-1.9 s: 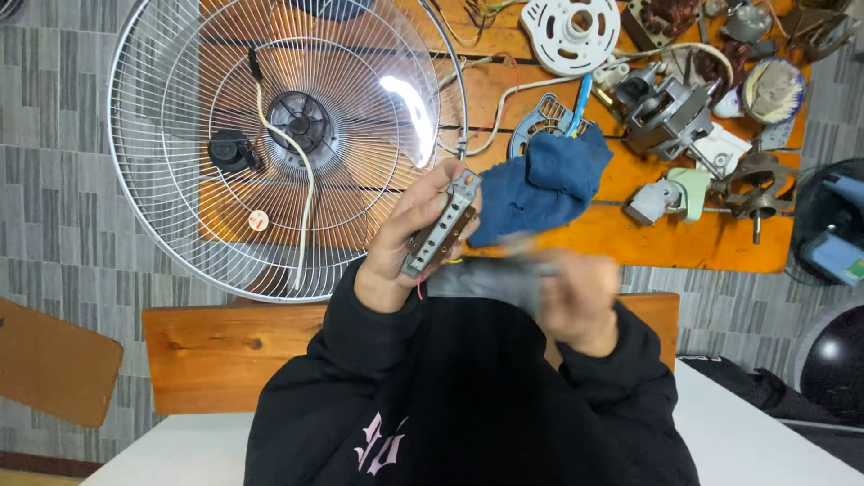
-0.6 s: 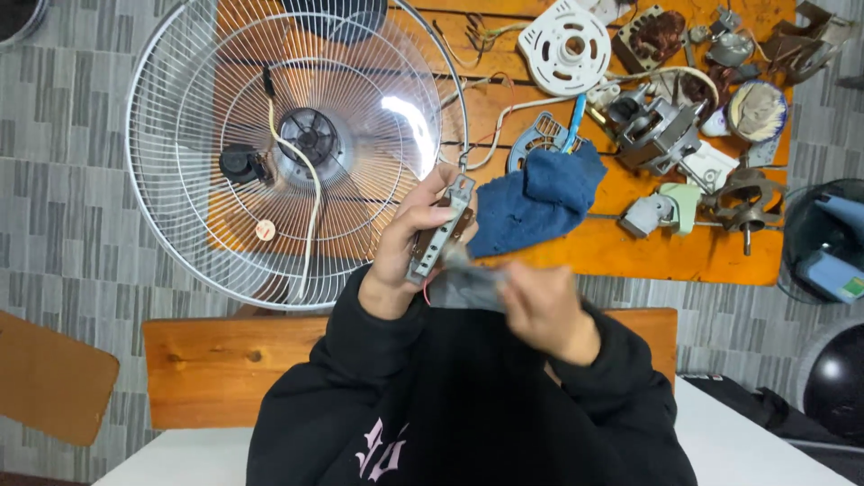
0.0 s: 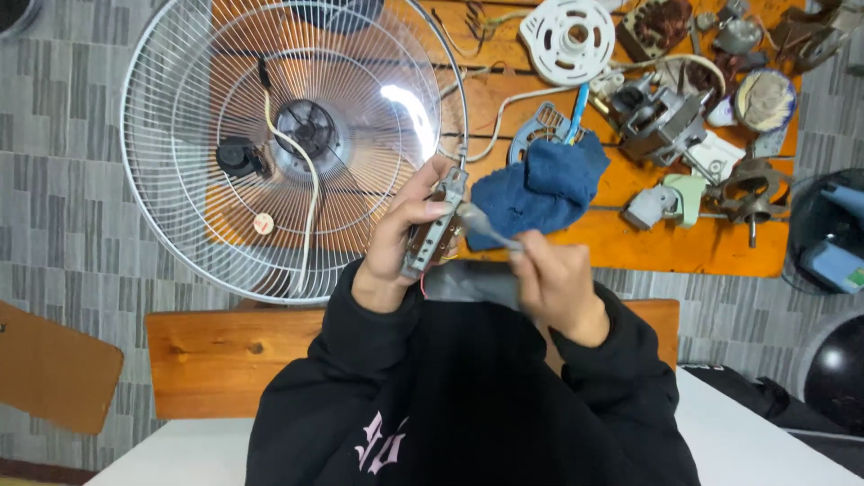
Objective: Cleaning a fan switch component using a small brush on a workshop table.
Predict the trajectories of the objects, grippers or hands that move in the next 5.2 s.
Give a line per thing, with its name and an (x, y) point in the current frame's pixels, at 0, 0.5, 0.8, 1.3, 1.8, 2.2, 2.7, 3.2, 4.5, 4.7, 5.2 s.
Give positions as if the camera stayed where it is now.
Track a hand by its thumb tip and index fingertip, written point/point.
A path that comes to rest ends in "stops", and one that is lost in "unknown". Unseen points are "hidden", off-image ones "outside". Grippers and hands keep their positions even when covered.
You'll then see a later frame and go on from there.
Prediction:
fan switch with blue push buttons: (436, 225) (439, 235) (435, 232) (477, 236) (454, 224) (463, 220) (461, 226) (455, 226) (465, 219) (456, 216) (450, 217)
gray toothbrush: (502, 239) (479, 280) (480, 283) (497, 257) (505, 247) (478, 258) (489, 255) (493, 258) (512, 249) (507, 253) (493, 256)
left hand: (440, 205)/(457, 176) (448, 217)/(462, 193) (440, 206)/(462, 188) (469, 205)/(505, 195) (454, 192)/(476, 180) (456, 196)/(485, 175) (452, 183)/(489, 194) (451, 188)/(478, 190) (448, 194)/(484, 182) (452, 206)/(470, 187) (443, 194)/(468, 180)
right hand: (517, 258)/(512, 251) (496, 290)/(500, 288) (499, 286)/(506, 292) (502, 268)/(498, 270) (514, 260)/(507, 250) (494, 272)/(497, 257) (509, 267)/(515, 252) (511, 268)/(510, 255) (524, 262)/(521, 245) (523, 266)/(520, 247) (511, 267)/(515, 250)

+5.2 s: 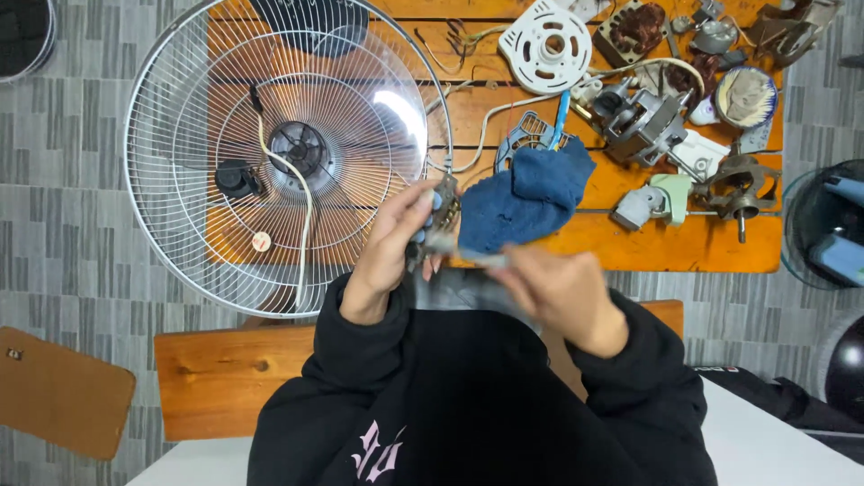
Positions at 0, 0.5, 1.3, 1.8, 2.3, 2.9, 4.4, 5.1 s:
fan switch with blue push buttons: (435, 221) (429, 220) (417, 207) (428, 206) (427, 205) (417, 207) (418, 227) (418, 226)
gray toothbrush: (481, 258) (468, 270) (534, 236) (483, 245) (485, 242) (491, 237) (483, 246) (482, 247)
left hand: (425, 199)/(451, 185) (416, 199)/(449, 186) (403, 156)/(443, 168) (410, 185)/(436, 170) (407, 192)/(434, 174) (453, 220)/(430, 170) (416, 185)/(444, 215) (415, 184)/(441, 206)
right hand: (499, 268)/(501, 252) (489, 281)/(489, 265) (537, 252)/(533, 237) (494, 256)/(498, 242) (500, 253)/(500, 235) (500, 250)/(498, 228) (498, 258)/(492, 241) (498, 260)/(490, 240)

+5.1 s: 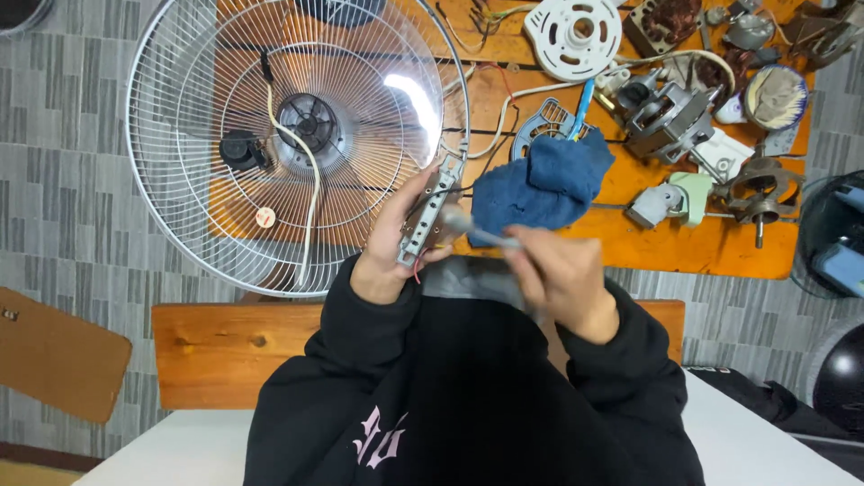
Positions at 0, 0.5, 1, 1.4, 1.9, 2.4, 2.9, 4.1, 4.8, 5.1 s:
fan switch with blue push buttons: (429, 213) (431, 219) (434, 215) (437, 219) (449, 202) (444, 192) (450, 195) (447, 209) (441, 213) (434, 218)
gray toothbrush: (494, 239) (499, 233) (469, 254) (506, 216) (495, 236) (484, 244) (500, 235) (540, 221) (469, 231) (459, 231)
left hand: (430, 170)/(454, 194) (438, 178)/(449, 189) (445, 175)/(452, 171) (448, 178)/(462, 172) (450, 168)/(451, 184) (432, 166)/(438, 179) (445, 175)/(447, 186) (420, 169)/(449, 173) (433, 206)/(448, 170) (420, 222)/(438, 176)
right hand: (510, 253)/(503, 232) (513, 247)/(509, 229) (490, 266)/(491, 254) (521, 234)/(519, 222) (515, 248)/(510, 233) (501, 255)/(500, 238) (518, 253)/(515, 231) (546, 239)/(514, 221) (473, 252)/(473, 223) (464, 250)/(466, 219)

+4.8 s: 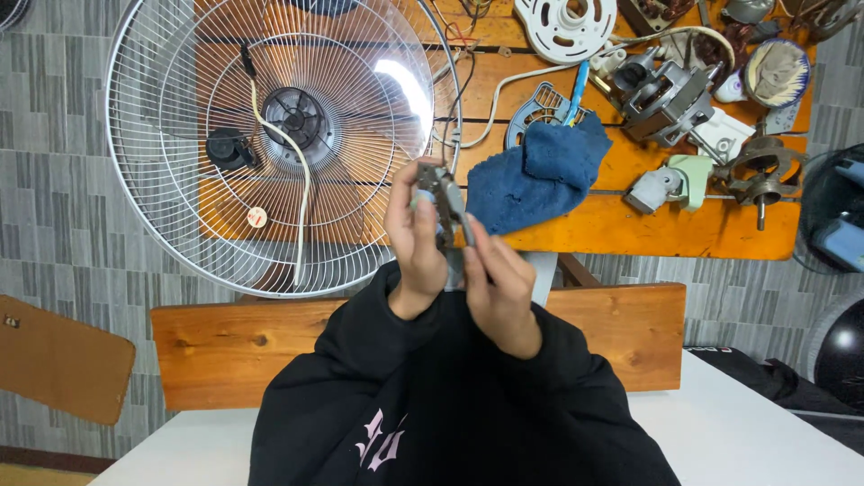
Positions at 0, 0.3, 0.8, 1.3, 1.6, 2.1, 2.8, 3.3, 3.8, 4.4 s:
fan switch with blue push buttons: (435, 209) (427, 216) (431, 220) (417, 217) (416, 218) (394, 207) (368, 188) (409, 180) (435, 178) (259, 164)
gray toothbrush: (464, 227) (454, 227) (459, 232) (448, 233) (447, 234) (438, 237) (423, 248) (449, 235) (465, 225) (522, 203)
left hand: (425, 203)/(441, 165) (412, 221)/(430, 171) (413, 224)/(433, 176) (398, 230)/(423, 179) (391, 226)/(419, 177) (362, 213)/(398, 165) (313, 175)/(370, 142) (387, 163)/(413, 129) (449, 177)/(427, 140) (299, 173)/(241, 144)
right hand: (470, 247)/(468, 218) (460, 246)/(461, 215) (464, 244)/(463, 213) (457, 250)/(454, 221) (452, 247)/(450, 218) (446, 251)/(441, 221) (436, 262)/(427, 228) (460, 255)/(454, 219) (473, 247)/(467, 213) (519, 227)/(521, 206)

